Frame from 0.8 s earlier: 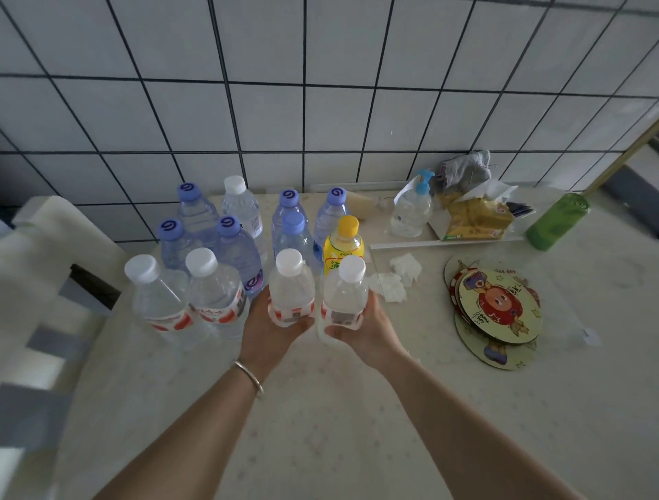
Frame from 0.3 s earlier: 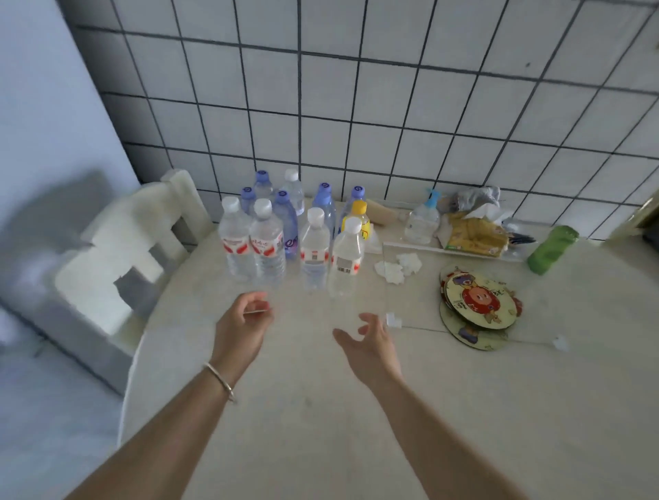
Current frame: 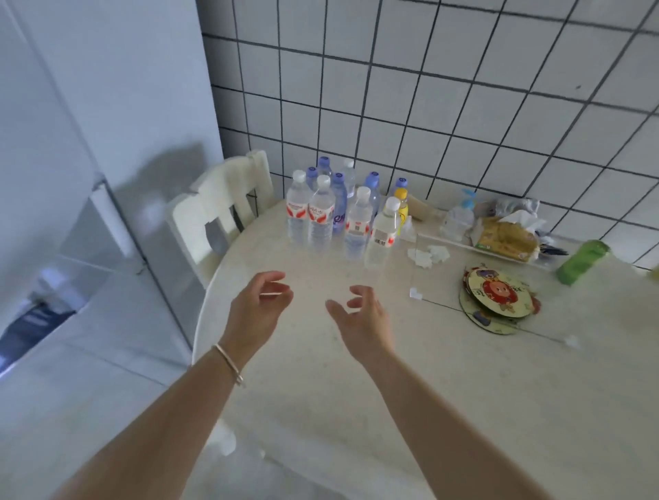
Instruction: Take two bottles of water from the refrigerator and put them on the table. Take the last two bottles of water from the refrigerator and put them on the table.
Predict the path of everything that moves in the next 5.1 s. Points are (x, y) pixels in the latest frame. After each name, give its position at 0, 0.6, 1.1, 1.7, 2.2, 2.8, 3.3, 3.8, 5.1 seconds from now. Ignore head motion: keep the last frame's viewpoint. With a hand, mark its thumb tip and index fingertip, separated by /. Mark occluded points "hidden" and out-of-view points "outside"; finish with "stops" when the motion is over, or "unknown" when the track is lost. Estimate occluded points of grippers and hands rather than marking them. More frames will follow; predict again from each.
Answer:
clear water bottle with red-and-white label: hidden hidden hidden outside outside outside outside (126, 3) outside
left hand: (291, 295)/(288, 278) (48, 485)/(31, 457) outside outside outside outside (41, 1)/outside (93, 5)/(101, 0) outside
right hand: (328, 300)/(350, 288) (48, 484)/(113, 428) outside outside outside outside (73, 1)/outside outside outside

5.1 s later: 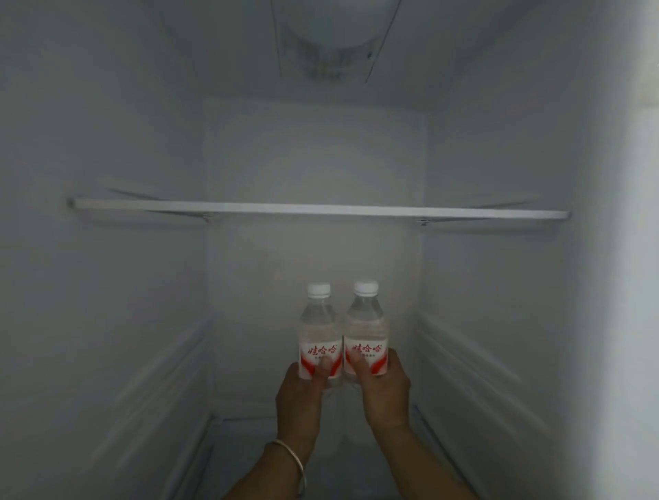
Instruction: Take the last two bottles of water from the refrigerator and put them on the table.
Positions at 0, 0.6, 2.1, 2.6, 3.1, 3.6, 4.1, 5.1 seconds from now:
clear water bottle with red-and-white label: (320, 359) outside hidden hidden hidden hidden outside outside
clear water bottle with red-and-white label: (366, 356) outside hidden hidden hidden outside outside outside
left hand: (329, 354)/(327, 360) outside unknown
right hand: (348, 354)/(363, 355) outside unknown

